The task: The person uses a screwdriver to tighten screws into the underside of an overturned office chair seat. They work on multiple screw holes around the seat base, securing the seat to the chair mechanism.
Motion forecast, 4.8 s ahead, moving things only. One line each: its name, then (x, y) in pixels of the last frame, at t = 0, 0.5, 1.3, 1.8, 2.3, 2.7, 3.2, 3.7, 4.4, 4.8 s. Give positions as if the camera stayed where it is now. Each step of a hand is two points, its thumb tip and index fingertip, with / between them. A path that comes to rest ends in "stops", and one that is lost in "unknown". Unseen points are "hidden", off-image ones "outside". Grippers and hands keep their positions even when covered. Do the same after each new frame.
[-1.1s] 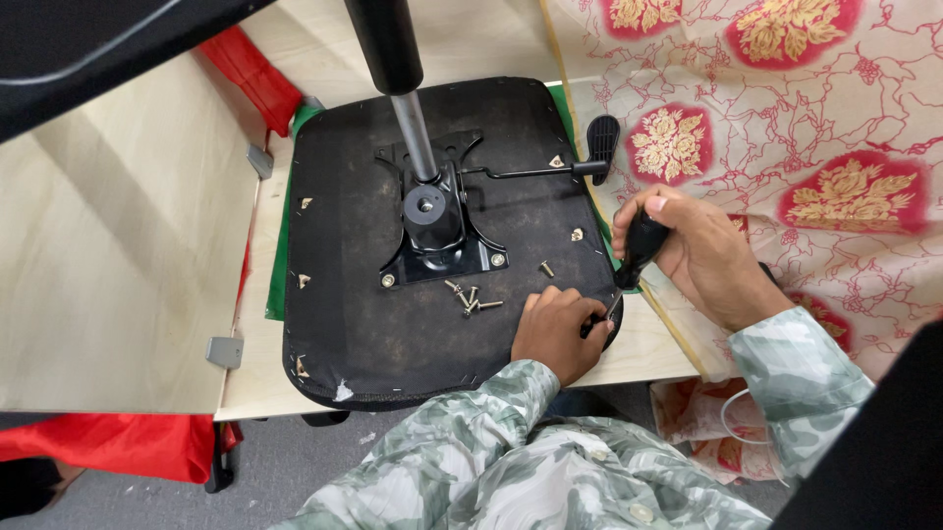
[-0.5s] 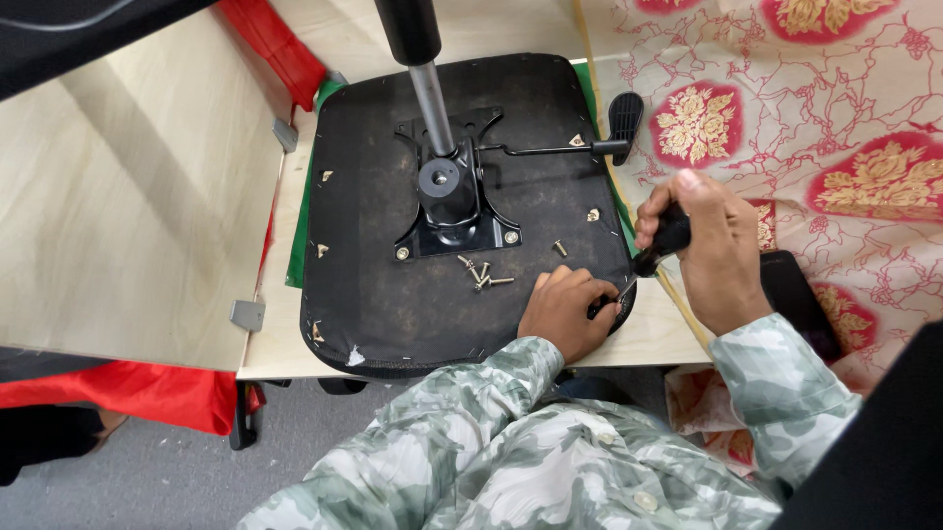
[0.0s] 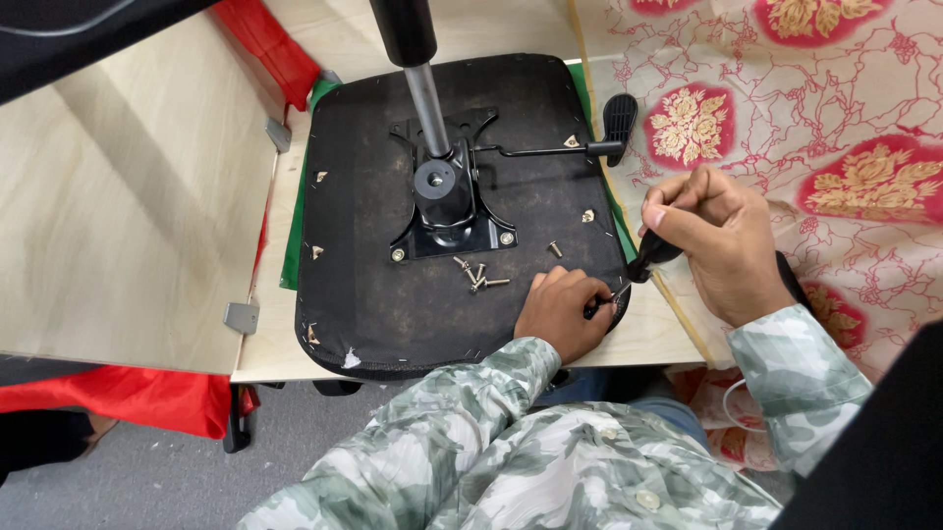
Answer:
black-handled screwdriver: (642, 264) (640, 263) (645, 267) (626, 201) (568, 213) (561, 210) (560, 208) (562, 208) (570, 212) (562, 220)
left hand: (611, 309)/(606, 303) (613, 311)/(608, 304) (609, 313)/(608, 302) (454, 231)/(450, 231) (450, 157)/(435, 181) (430, 142)/(429, 166) (426, 143)/(429, 150) (429, 144)/(430, 146) (434, 148)/(434, 152) (411, 173)/(408, 166)
right hand: (658, 212)/(681, 212) (627, 204)/(604, 236) (635, 221)/(638, 230) (579, 144)/(579, 150) (506, 184)/(503, 172) (498, 178)/(505, 167) (496, 176)/(501, 167) (496, 179)/(502, 171) (501, 180)/(507, 173) (499, 186)/(514, 183)

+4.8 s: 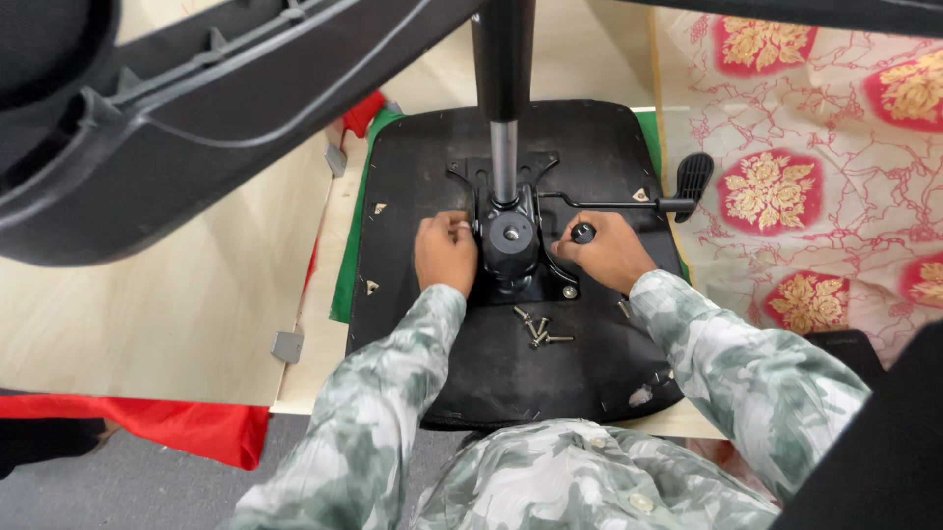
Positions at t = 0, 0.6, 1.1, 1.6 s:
black-handled screwdriver: (614, 290) (597, 296) (689, 278) (747, 222)
small metal screw: hidden hidden (598, 300) (634, 244)
left hand: (467, 224)/(463, 215) (551, 334)/(548, 324) (595, 303)/(587, 299) (647, 242)/(645, 237)
right hand: (554, 249)/(568, 246) (561, 296)/(568, 286) (640, 221)/(654, 228) (735, 153)/(736, 148)

